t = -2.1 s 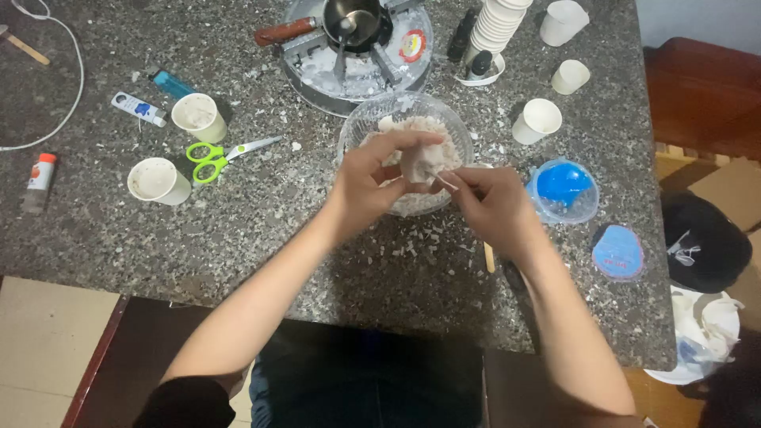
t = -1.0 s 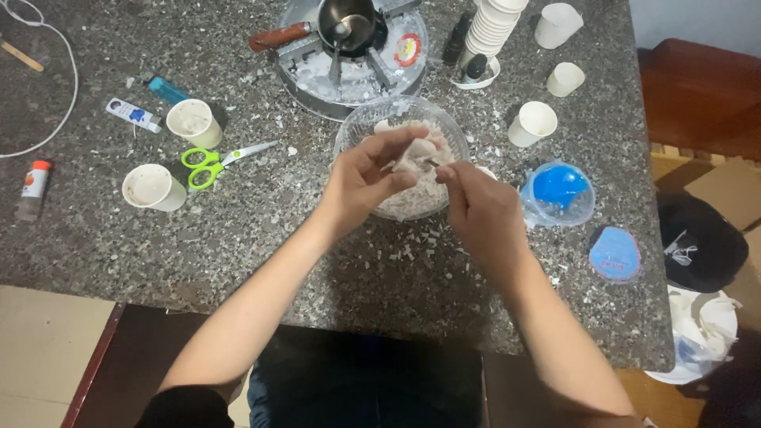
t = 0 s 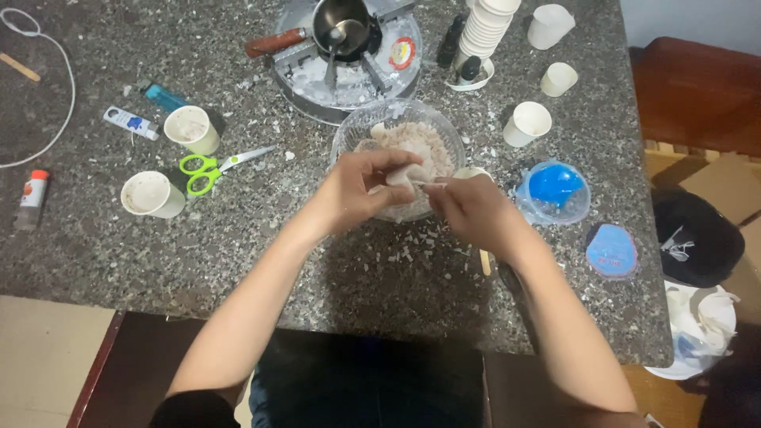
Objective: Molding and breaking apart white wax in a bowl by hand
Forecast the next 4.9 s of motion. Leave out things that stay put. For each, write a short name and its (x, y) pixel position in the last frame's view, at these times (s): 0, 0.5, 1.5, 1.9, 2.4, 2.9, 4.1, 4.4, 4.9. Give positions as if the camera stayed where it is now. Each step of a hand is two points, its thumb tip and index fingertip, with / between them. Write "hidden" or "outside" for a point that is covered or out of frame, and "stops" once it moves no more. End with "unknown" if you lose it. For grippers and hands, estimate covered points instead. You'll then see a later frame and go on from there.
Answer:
white wax chunk: (407, 178) (406, 176) (404, 159) (402, 159) (407, 167) (400, 159) (394, 145) (391, 151) (391, 158)
thin metal carving tool: (428, 184) (426, 186) (424, 173) (427, 169) (430, 180) hidden (485, 164) (498, 153) (562, 134)
left hand: (416, 197)/(418, 161) (415, 197)/(418, 154) (415, 181)/(412, 133) (417, 190)/(409, 136) (421, 191)/(417, 144) (416, 180)/(402, 134) (404, 172)/(390, 116) (388, 159)/(403, 117) (381, 156)/(409, 135)
right hand: (429, 192)/(440, 213) (428, 186)/(433, 217) (426, 175)/(422, 173) (437, 180)/(433, 180) (430, 186)/(423, 193) (454, 158)/(446, 186) (457, 155)/(459, 179) (472, 154)/(455, 162) (539, 116)/(539, 112)

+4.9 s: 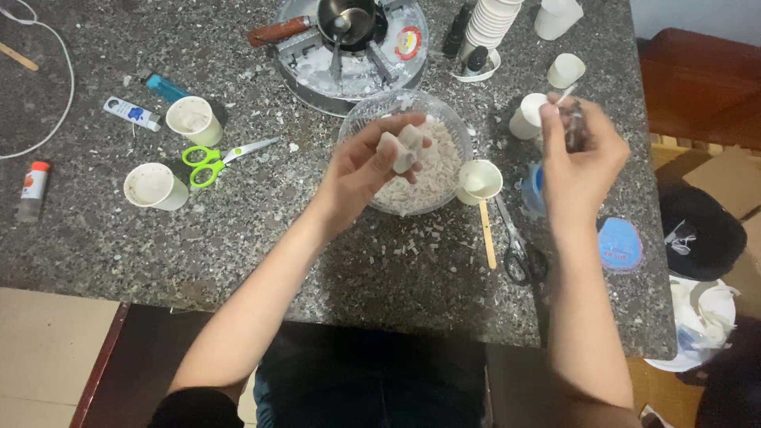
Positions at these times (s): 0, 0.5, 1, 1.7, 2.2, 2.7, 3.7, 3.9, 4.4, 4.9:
white wax chunk: (402, 149) (410, 156) (421, 167) (414, 154) (417, 158) (411, 156) (405, 174) (408, 174) (409, 172) (408, 141)
thin metal carving tool: (573, 125) (606, 116) (597, 111) (441, 162) (436, 168) (432, 164) (458, 162) (457, 169) (444, 178) (462, 171)
short white wick: (568, 92) (590, 92) (587, 91) (542, 142) stops
left hand: (392, 147)/(419, 125) (408, 161)/(430, 135) (429, 194)/(435, 148) (437, 175)/(419, 130) (433, 180)/(426, 137) (434, 180)/(420, 131) (432, 195)/(423, 154) (426, 190)/(426, 153) (427, 185)/(427, 151) (414, 161)/(397, 113)
right hand: (551, 107)/(551, 102) (583, 99)/(595, 134) (579, 103)/(563, 112) (443, 156)/(435, 158) (441, 159)/(432, 181) (438, 161)/(437, 158) (479, 143)/(475, 152) (472, 157)/(469, 160) (453, 182)/(453, 181) (476, 168)/(472, 161)

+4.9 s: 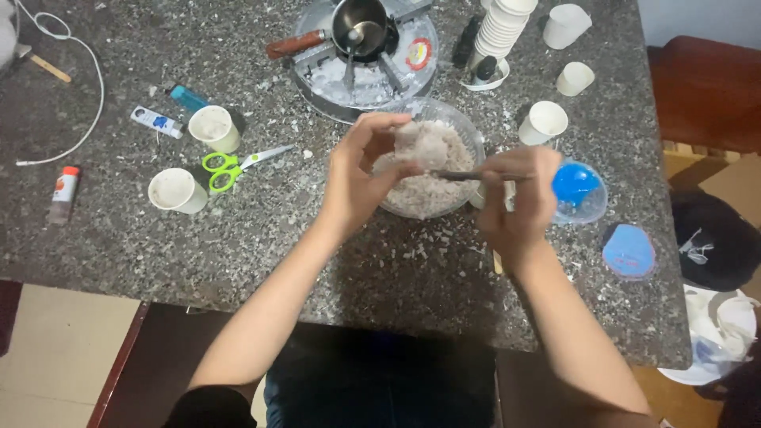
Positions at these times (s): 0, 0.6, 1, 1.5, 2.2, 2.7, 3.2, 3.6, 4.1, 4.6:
white wax chunk: (419, 146) (412, 143) (368, 129) (325, 124) (380, 138) (378, 136) (397, 135) (415, 148) (424, 155) (420, 159)
thin metal carving tool: (471, 176) (568, 196) (442, 172) (463, 170) (626, 34) (626, 108) hidden hidden hidden hidden
left hand: (424, 165)/(408, 120) (415, 163)/(408, 118) (373, 128)/(375, 98) (328, 126)/(323, 96) (401, 159)/(388, 109) (403, 157)/(387, 109) (402, 157)/(391, 101) (418, 168)/(414, 117) (427, 177)/(425, 126) (421, 177)/(421, 126)
right hand: (484, 173)/(480, 167) (553, 184)/(538, 159) (437, 173)/(436, 172) (406, 181)/(404, 183) (587, 39)/(587, 55) outside/(613, 22) (444, 155)/(436, 129) (434, 172)/(432, 125) (447, 166)/(439, 140) (440, 181)/(439, 151)

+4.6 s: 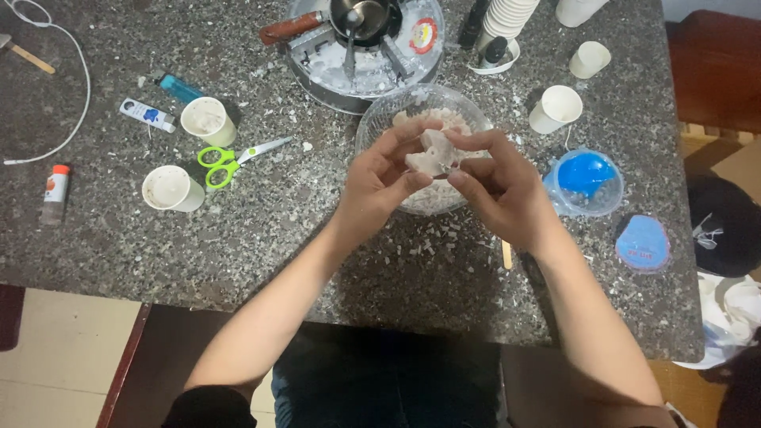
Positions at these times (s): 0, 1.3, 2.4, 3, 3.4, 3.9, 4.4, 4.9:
white wax chunk: (432, 155) (433, 155) (431, 162) (439, 163) (432, 163) (429, 142) (431, 110) (425, 134)
thin metal carving tool: hidden (457, 153) (453, 161) (463, 151) (449, 162) (466, 150) (455, 117) (449, 131)
left hand: (434, 174)/(433, 120) (434, 174)/(433, 126) (439, 179)/(436, 127) (446, 186)/(443, 135) (442, 181)/(437, 130) (435, 162)/(425, 118) (442, 128)/(444, 79) (434, 157)/(438, 107)
right hand: (453, 177)/(452, 145) (467, 146)/(454, 179) (456, 155)/(451, 193) (473, 147)/(462, 183) (457, 160)/(456, 195) (452, 160)/(463, 166) (465, 123)/(446, 138) (459, 131)/(447, 153)

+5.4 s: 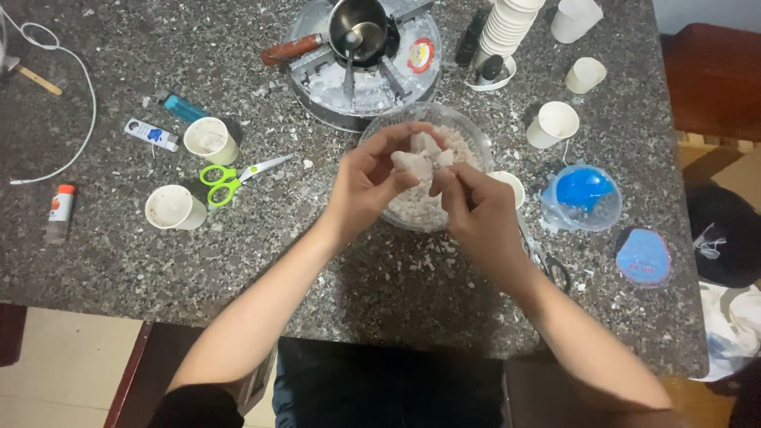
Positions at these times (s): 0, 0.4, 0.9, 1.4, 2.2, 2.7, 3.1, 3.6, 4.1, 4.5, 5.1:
white wax chunk: (417, 158) (423, 161) (419, 165) (422, 161) (425, 167) (427, 174) (425, 165) stops
thin metal carving tool: (441, 169) (453, 161) (440, 171) (447, 158) (452, 167) (443, 179) (455, 161) (448, 167) (449, 172) (445, 179) (450, 174)
left hand: (437, 176)/(435, 125) (437, 180)/(438, 128) (431, 183)/(438, 137) (432, 186)/(431, 132) (432, 190)/(436, 140) (431, 199)/(441, 151) (436, 191)/(438, 136) (439, 189)/(441, 134) (432, 190)/(439, 137) (432, 189)/(443, 136) (429, 183)/(438, 137)
right hand: (446, 170)/(435, 196) (457, 159)/(448, 186) (446, 178)/(443, 203) (453, 167)/(448, 190) (456, 170)/(448, 195) (446, 178)/(448, 205) (466, 165)/(457, 191) (453, 172)/(446, 193) (454, 175)/(451, 200) (445, 180)/(444, 216) (454, 175)/(449, 193)

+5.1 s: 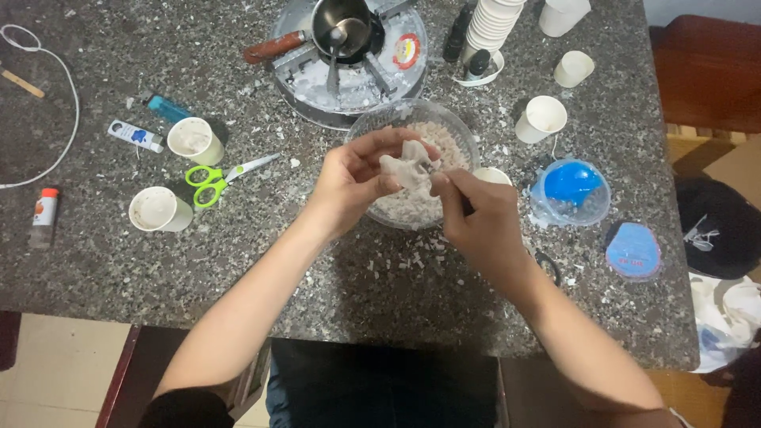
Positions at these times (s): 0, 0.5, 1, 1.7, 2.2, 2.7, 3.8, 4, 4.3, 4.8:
thin metal carving tool: (433, 172) (441, 158) (442, 168) (440, 164) (429, 179) (428, 184) (433, 180) (448, 171) (437, 166) (443, 165)
left hand: (409, 183)/(419, 136) (410, 183)/(416, 134) (412, 182)/(419, 133) (413, 184)/(420, 130) (417, 187)/(426, 134) (418, 194)/(423, 140) (425, 192)/(424, 141) (420, 199)/(414, 143) (418, 183)/(419, 133) (412, 191)/(417, 143)
right hand: (437, 174)/(432, 192) (453, 160)/(442, 187) (447, 167)/(437, 189) (447, 167)/(442, 189) (432, 181)/(431, 202) (434, 180)/(428, 217) (433, 180)/(431, 212) (441, 169)/(443, 191) (441, 167)/(432, 185) (448, 169)/(440, 194)

